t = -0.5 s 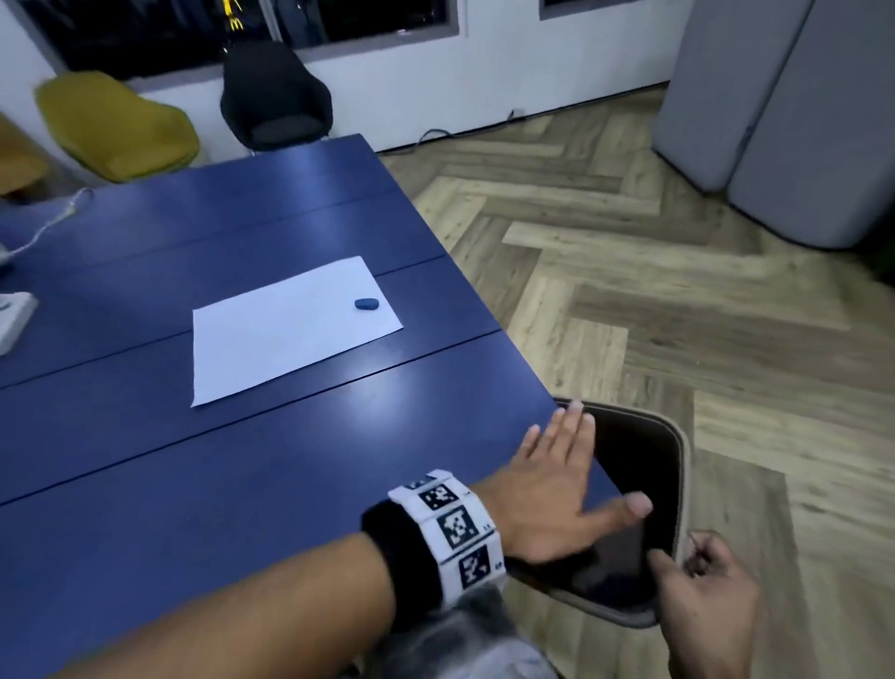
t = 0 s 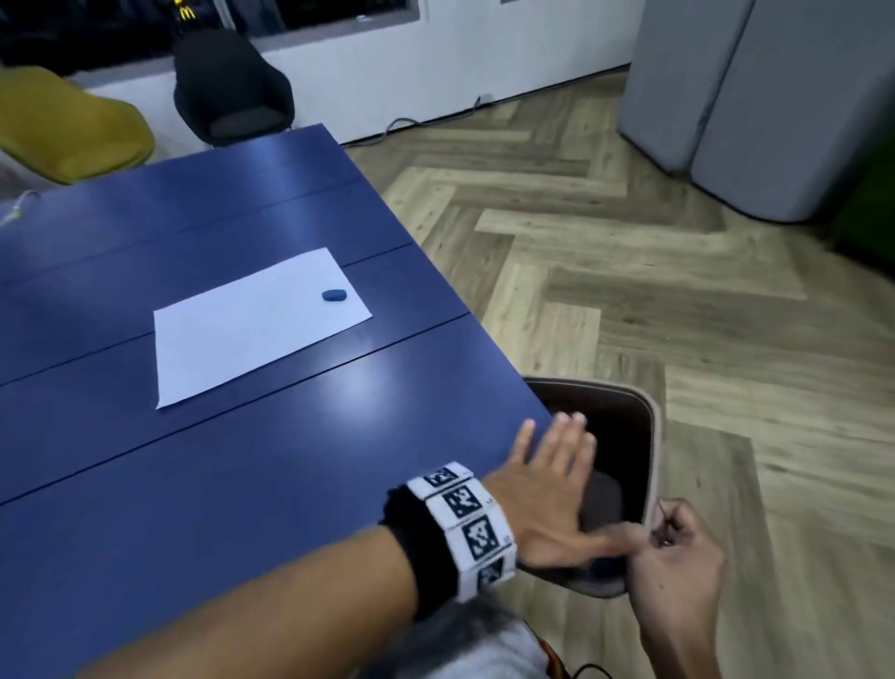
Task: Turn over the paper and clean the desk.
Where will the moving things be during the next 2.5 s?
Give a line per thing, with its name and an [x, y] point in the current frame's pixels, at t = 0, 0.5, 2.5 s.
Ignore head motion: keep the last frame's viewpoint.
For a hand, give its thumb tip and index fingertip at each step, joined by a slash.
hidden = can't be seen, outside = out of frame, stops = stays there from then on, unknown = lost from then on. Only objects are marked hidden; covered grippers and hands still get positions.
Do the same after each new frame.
small brown waste bin: [601, 483] [605, 493] [610, 573]
left hand: [644, 537]/[589, 430] [585, 481]/[491, 429] [459, 491]/[451, 396]
right hand: [616, 521]/[648, 538] [625, 530]/[652, 552] [614, 630]/[619, 637]

